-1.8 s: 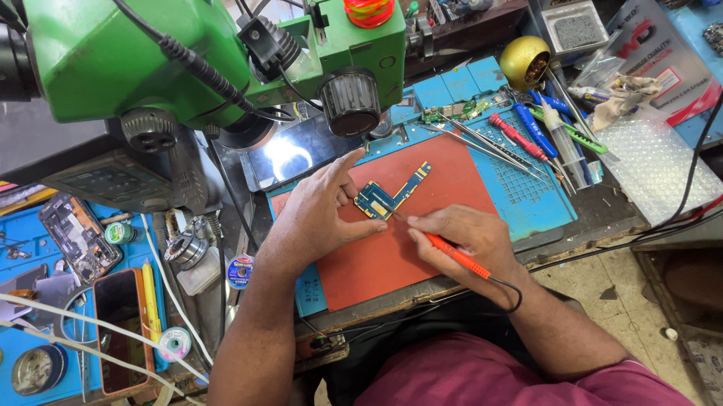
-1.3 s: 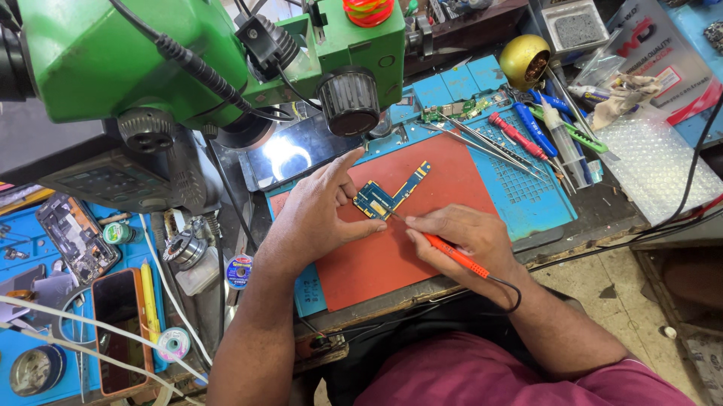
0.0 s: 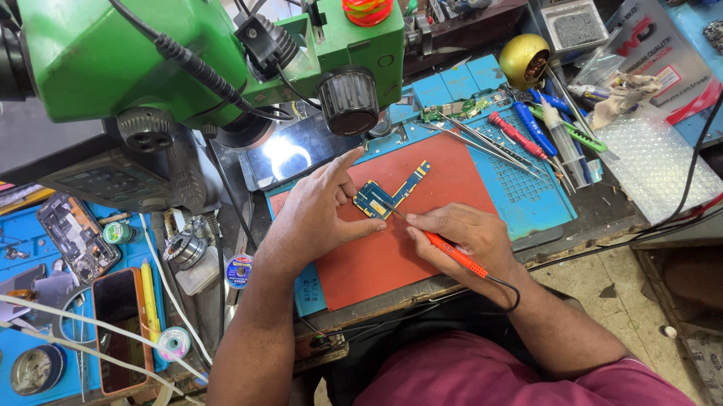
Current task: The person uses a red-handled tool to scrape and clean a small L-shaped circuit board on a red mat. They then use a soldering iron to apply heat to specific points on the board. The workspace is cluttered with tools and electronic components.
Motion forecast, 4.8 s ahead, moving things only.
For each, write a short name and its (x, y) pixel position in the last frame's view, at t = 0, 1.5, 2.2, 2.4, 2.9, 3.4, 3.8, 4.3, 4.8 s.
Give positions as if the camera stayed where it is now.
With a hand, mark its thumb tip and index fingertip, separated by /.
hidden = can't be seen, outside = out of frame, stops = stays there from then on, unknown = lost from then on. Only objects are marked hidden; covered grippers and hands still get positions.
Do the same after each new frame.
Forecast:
red-handled corded soldering iron: (446, 248) (446, 246) (452, 244) (452, 244) (450, 249) (451, 245) (451, 246) (443, 248) (461, 241)
right hand: (414, 234)/(412, 219) (414, 236)/(412, 220) (419, 232)/(415, 216) (418, 230)/(416, 214) (416, 235)/(414, 221) (418, 231)/(416, 215) (418, 231)/(416, 215) (411, 237)/(409, 219) (423, 224)/(423, 206)

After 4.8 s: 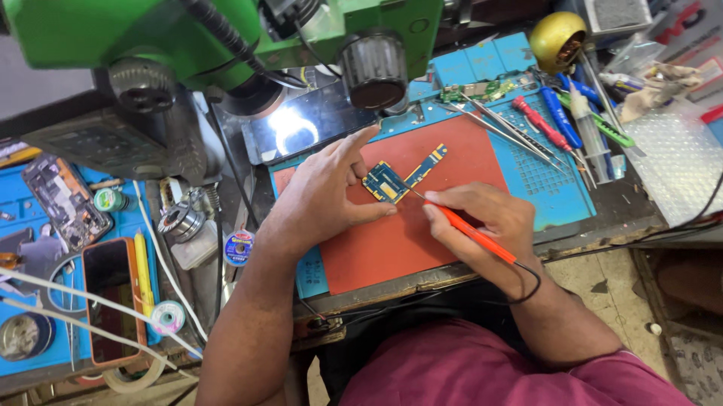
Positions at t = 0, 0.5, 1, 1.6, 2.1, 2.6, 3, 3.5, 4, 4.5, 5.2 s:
red-handled corded soldering iron: (469, 230) (464, 231) (460, 234) (457, 232) (453, 234) (457, 229) (451, 231) (454, 229) (447, 234) (450, 227) (448, 226)
right hand: (431, 211)/(432, 192) (429, 213)/(429, 195) (425, 218)/(424, 202) (422, 217)/(422, 201) (419, 221)/(418, 203) (425, 213)/(423, 192) (417, 218)/(417, 198) (422, 214)/(420, 194) (415, 222)/(413, 200) (419, 215)/(418, 191) (418, 213)/(418, 192)

